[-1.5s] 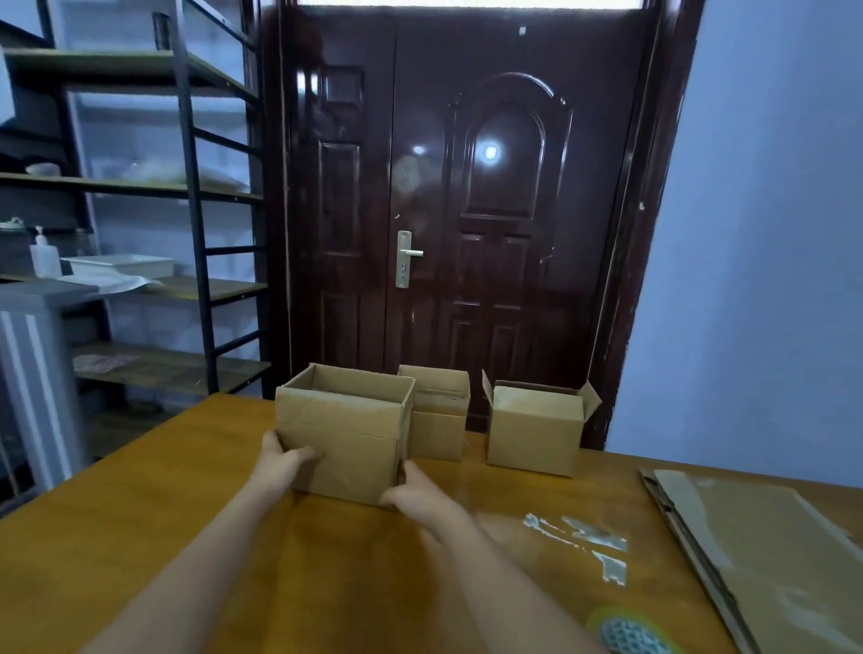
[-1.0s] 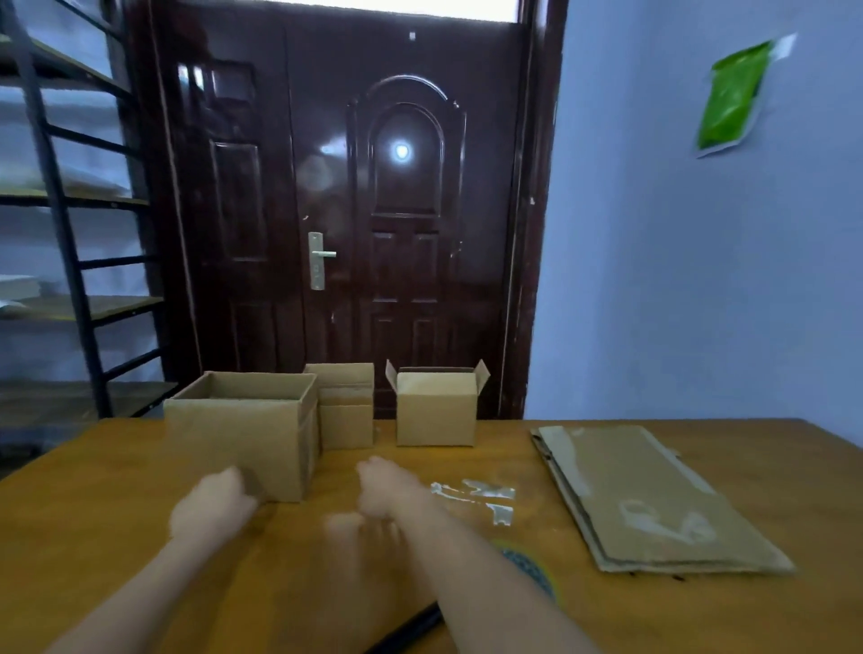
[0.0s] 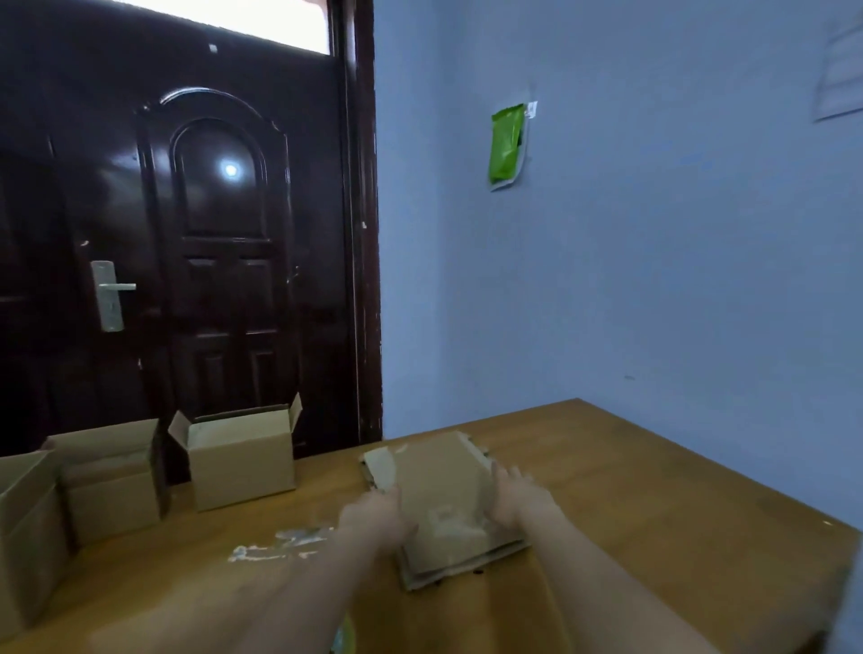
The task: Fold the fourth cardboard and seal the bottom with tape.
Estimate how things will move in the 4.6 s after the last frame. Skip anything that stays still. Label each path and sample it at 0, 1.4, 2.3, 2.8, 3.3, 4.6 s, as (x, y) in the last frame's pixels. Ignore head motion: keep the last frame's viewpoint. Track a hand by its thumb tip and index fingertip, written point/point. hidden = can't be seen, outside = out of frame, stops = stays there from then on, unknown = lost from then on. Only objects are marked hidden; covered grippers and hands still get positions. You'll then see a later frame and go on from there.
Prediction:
foldable cardboard carton with torn flap: (442, 502) (349, 457) (251, 455) (246, 515) (245, 506) (228, 516)
left hand: (412, 516)/(396, 493) (328, 383)/(317, 360) (48, 413)/(99, 390) (113, 485)/(104, 452) (118, 464)/(86, 418) (128, 443)/(153, 441)
right hand: (486, 504)/(495, 459) (337, 448)/(354, 386) (253, 450)/(272, 395) (233, 523)/(256, 471) (236, 515)/(253, 471) (231, 492)/(252, 422)

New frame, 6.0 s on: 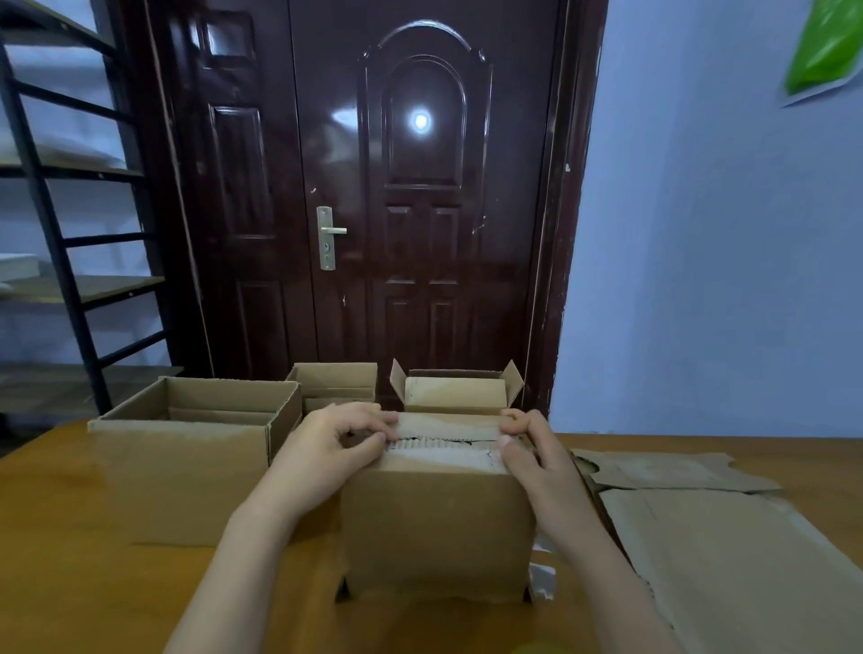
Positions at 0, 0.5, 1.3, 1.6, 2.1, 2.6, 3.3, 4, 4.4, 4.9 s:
foldable cardboard carton with torn flap: (438, 506) (432, 525) (429, 521) (432, 540) stops
yellow roll of clear tape: outside outside outside outside outside outside (595, 618) (560, 453) (547, 433) (558, 384)
left hand: (383, 434)/(406, 438) (389, 459)/(399, 442) (395, 431)/(398, 397) (493, 639)/(461, 612) outside outside outside/(534, 643) (478, 465)/(489, 453) (470, 408)/(465, 420) (474, 407)/(458, 406)
right hand: (496, 435)/(495, 434) (486, 450)/(482, 448) (513, 436)/(518, 407) (567, 492)/(553, 508) outside/(537, 643) (577, 650)/(566, 634) (590, 585)/(577, 579) (578, 410)/(556, 370) (541, 400)/(533, 352) (578, 387)/(587, 347)

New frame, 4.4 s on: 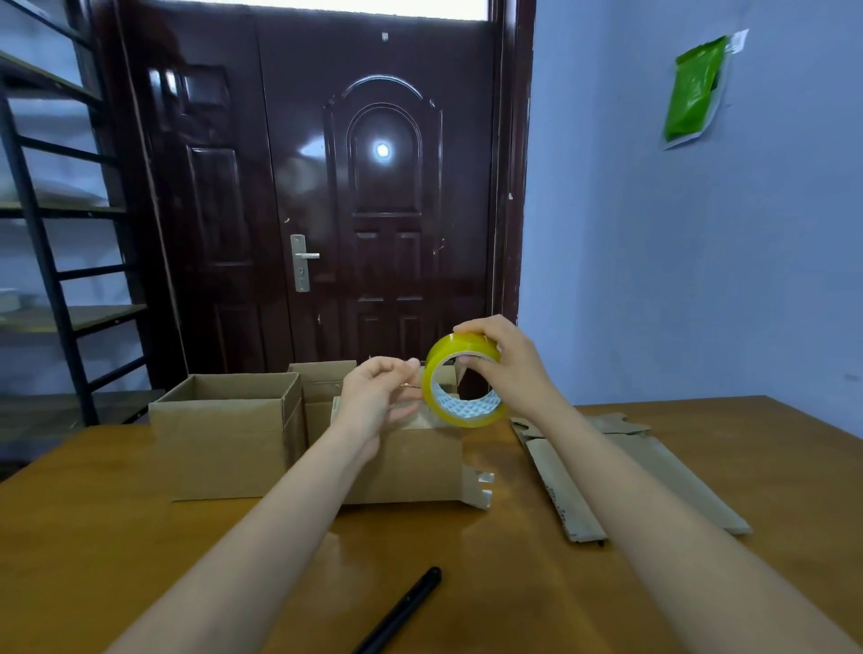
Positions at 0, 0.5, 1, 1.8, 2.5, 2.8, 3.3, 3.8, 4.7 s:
yellow roll of clear tape: (467, 380) (471, 350) (469, 337) (491, 359) (511, 320) (507, 330) (537, 367) (528, 367) (525, 374)
left hand: (416, 362)/(413, 370) (419, 364)/(409, 363) (401, 349)/(381, 338) (379, 340)/(361, 326) (356, 357)/(354, 358) (349, 354)/(348, 354) (330, 349)/(332, 349) (346, 368)/(350, 369) (352, 386)/(356, 394)
right hand: (456, 355)/(450, 328) (476, 345)/(480, 323) (489, 336)/(471, 304) (508, 368)/(496, 325) (520, 303)/(514, 280) (511, 305)/(509, 293) (564, 374)/(539, 346) (531, 345)/(519, 331) (528, 347)/(516, 339)

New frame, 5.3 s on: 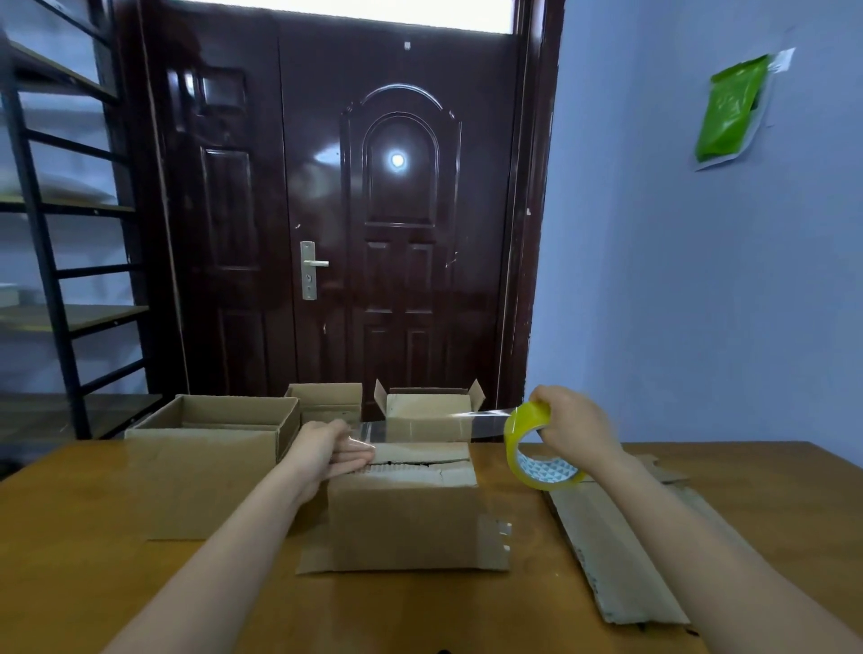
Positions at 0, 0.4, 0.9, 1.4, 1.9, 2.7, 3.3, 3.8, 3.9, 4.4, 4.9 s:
foldable cardboard carton with torn flap: (403, 508) (401, 507) (400, 508) (402, 509) (425, 510) (431, 506) (438, 512) stops
yellow roll of clear tape: (545, 446) (524, 461) (515, 479) (517, 495) (537, 501) (536, 501) (534, 506) (535, 506) (536, 505) (532, 508) (512, 511)
left hand: (349, 429)/(356, 434) (336, 438)/(328, 433) (325, 442)/(332, 425) (330, 447)/(326, 432) (349, 453)/(339, 445) (348, 450)/(353, 449) (355, 478)/(368, 488) (351, 498)/(356, 502) (346, 456)/(343, 455) (434, 465)/(438, 434) (425, 476)/(427, 447)
right hand: (545, 417)/(532, 407) (521, 435)/(506, 416) (504, 450)/(493, 442) (502, 469)/(493, 454) (528, 470)/(512, 450) (524, 470)/(513, 462) (520, 475)/(508, 463) (524, 479)/(507, 469) (523, 478)/(508, 469) (526, 479)/(505, 464) (501, 482)/(489, 457)

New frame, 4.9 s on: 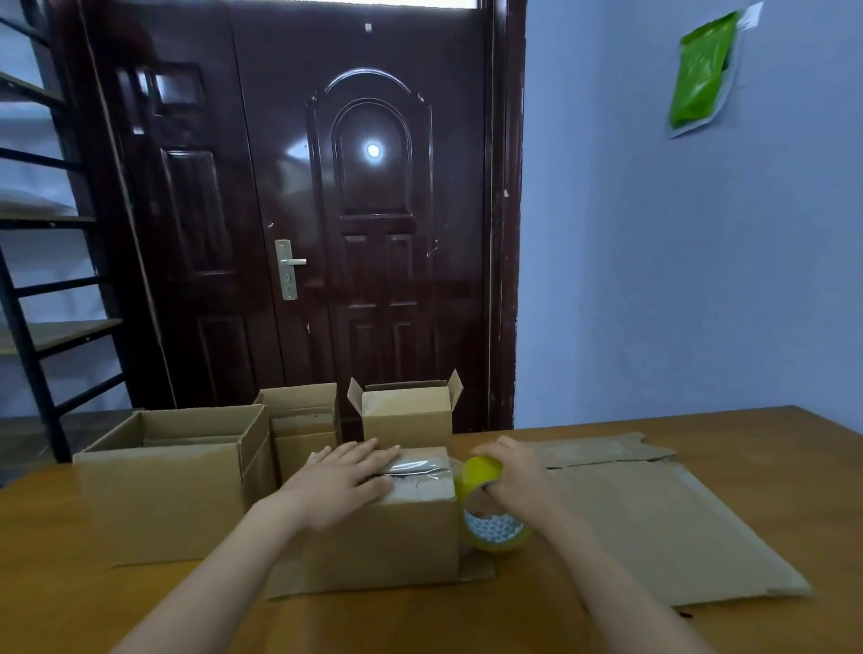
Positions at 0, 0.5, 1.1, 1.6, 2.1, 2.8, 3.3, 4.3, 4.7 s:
yellow roll of clear tape: (494, 504) (475, 506) (474, 508) (473, 509) (477, 516) (487, 523) (490, 524) (504, 526) (504, 526)
black utility knife: outside outside outside outside outside outside outside (472, 579) (514, 498)
left hand: (394, 478)/(401, 445) (414, 436)/(397, 450) (417, 447)/(401, 450) (426, 448)/(423, 452) (429, 451)/(427, 452) (439, 465)/(412, 456) (437, 459)/(415, 456) (435, 457)/(465, 479) (442, 459)/(464, 475)
right hand: (481, 475)/(467, 450) (478, 486)/(474, 452) (480, 489)/(474, 453) (478, 488)/(472, 453) (482, 493)/(463, 454) (480, 498)/(455, 458) (475, 508)/(451, 459) (484, 569)/(481, 557) (532, 518)/(535, 502)

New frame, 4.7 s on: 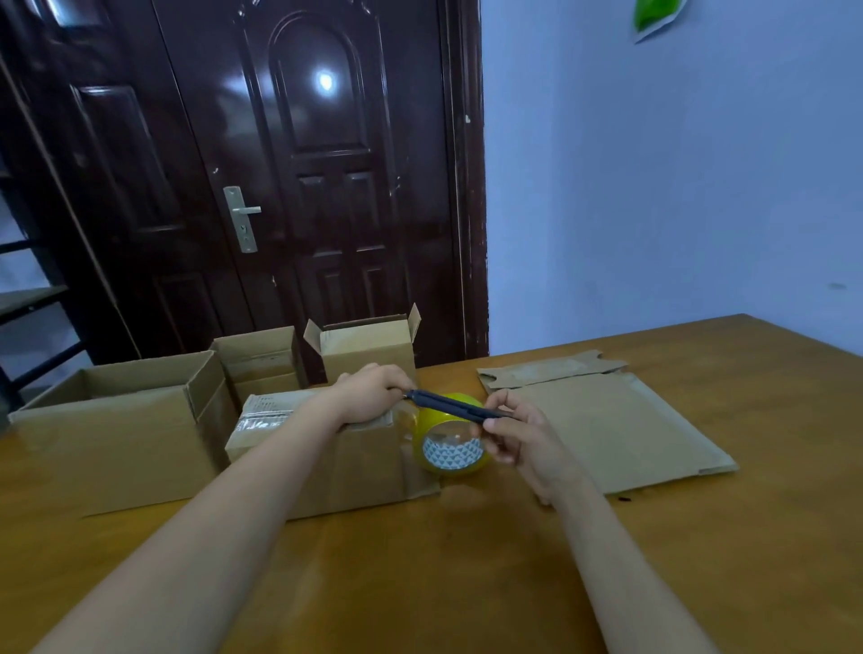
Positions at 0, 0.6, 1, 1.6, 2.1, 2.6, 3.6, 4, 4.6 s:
black utility knife: (458, 409) (485, 403) (455, 411) (443, 413) (446, 421) (390, 549) (355, 578) stops
left hand: (398, 386)/(421, 398) (407, 378)/(431, 396) (407, 379)/(431, 392) (404, 383)/(430, 403) (406, 385)/(430, 403) (406, 384)/(433, 404) (404, 386)/(431, 398) (402, 391)/(414, 399) (403, 406)/(399, 416)
right hand: (482, 428)/(485, 414) (497, 404)/(490, 397) (457, 407)/(455, 403) (440, 411)/(437, 407) (447, 411)/(443, 417) (391, 516)/(399, 505) (412, 445)/(429, 405) (415, 421)/(418, 409) (427, 404)/(428, 398)

